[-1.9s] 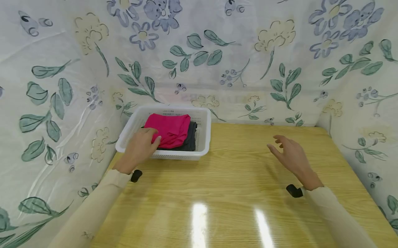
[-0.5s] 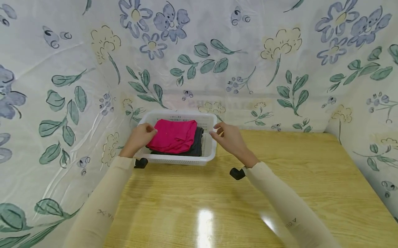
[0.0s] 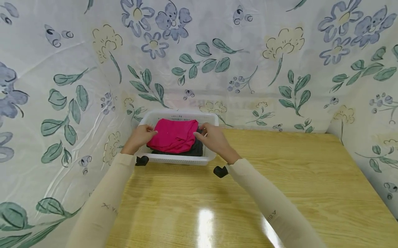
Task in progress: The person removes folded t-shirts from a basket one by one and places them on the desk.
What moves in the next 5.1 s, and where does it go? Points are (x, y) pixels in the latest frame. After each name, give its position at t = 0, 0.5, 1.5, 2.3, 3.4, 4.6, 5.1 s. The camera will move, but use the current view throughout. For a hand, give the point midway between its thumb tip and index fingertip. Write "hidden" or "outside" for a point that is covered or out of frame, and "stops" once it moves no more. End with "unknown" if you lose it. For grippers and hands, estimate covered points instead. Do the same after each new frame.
folded pink t-shirt: (173, 135) (173, 135) (174, 135) (173, 136) (181, 130) (213, 128) (230, 126)
left hand: (146, 131) (147, 132) (148, 131) (152, 133) (159, 128) (189, 127) (205, 125)
right hand: (187, 132) (181, 133) (178, 130) (175, 133) (183, 127) (216, 125) (232, 123)

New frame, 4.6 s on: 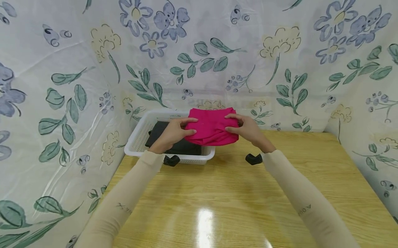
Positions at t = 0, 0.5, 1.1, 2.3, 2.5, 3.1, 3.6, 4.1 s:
folded pink t-shirt: (211, 127) (228, 125) (244, 130) (247, 140) (247, 142) (246, 144) stops
left hand: (187, 126) (203, 124) (220, 128) (224, 137) (223, 138) (221, 145) (223, 147) (227, 139)
right hand: (215, 124) (230, 122) (244, 127) (246, 137) (245, 138) (244, 139) (246, 139) (247, 135)

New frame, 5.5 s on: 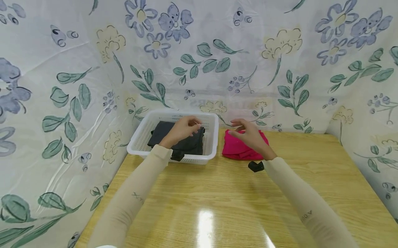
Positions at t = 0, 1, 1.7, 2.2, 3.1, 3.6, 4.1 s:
folded dark gray t-shirt: (178, 141) (178, 141) (178, 141) (178, 141) (176, 136) stops
left hand: (191, 125) (166, 122) (154, 124) (151, 126) (153, 130) (153, 130) (152, 127)
right hand: (219, 127) (194, 129) (184, 134) (183, 133) (181, 134) (179, 133) (179, 129)

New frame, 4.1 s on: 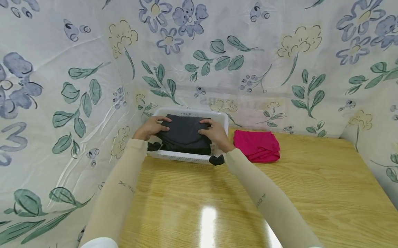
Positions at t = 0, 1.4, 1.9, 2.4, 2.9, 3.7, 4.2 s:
folded dark gray t-shirt: (184, 132) (182, 135) (182, 133) (191, 125) (205, 120) (232, 119) (249, 121)
left hand: (161, 125) (160, 127) (159, 125) (165, 118) (178, 113) (203, 112) (219, 112)
right hand: (189, 127) (186, 130) (187, 127) (196, 119) (212, 114) (240, 114) (258, 116)

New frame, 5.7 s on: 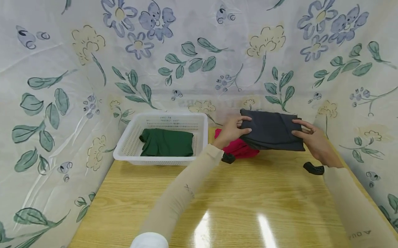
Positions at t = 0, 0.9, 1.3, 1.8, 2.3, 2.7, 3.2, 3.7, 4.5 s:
folded dark gray t-shirt: (271, 130) (285, 141) (283, 144) stops
left hand: (241, 125) (255, 138) (254, 143) (253, 143) (254, 149) (252, 144) (245, 133) (228, 124) (191, 123)
right hand: (280, 125) (291, 136) (288, 137) (289, 138) (291, 141) (286, 133) (272, 127) (253, 123) (225, 124)

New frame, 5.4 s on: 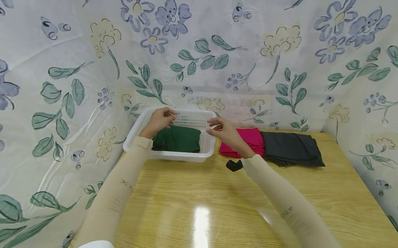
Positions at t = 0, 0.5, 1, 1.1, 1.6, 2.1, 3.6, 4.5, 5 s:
folded dark green t-shirt: (175, 138) (175, 138) (175, 138) (175, 138) (173, 138) (173, 138) (172, 138) (176, 131) (182, 127)
left hand: (167, 115) (155, 117) (151, 121) (150, 122) (153, 130) (154, 134) (152, 132) (154, 124) (158, 121)
right hand: (197, 127) (184, 129) (181, 130) (181, 132) (179, 135) (177, 137) (176, 134) (181, 126) (188, 123)

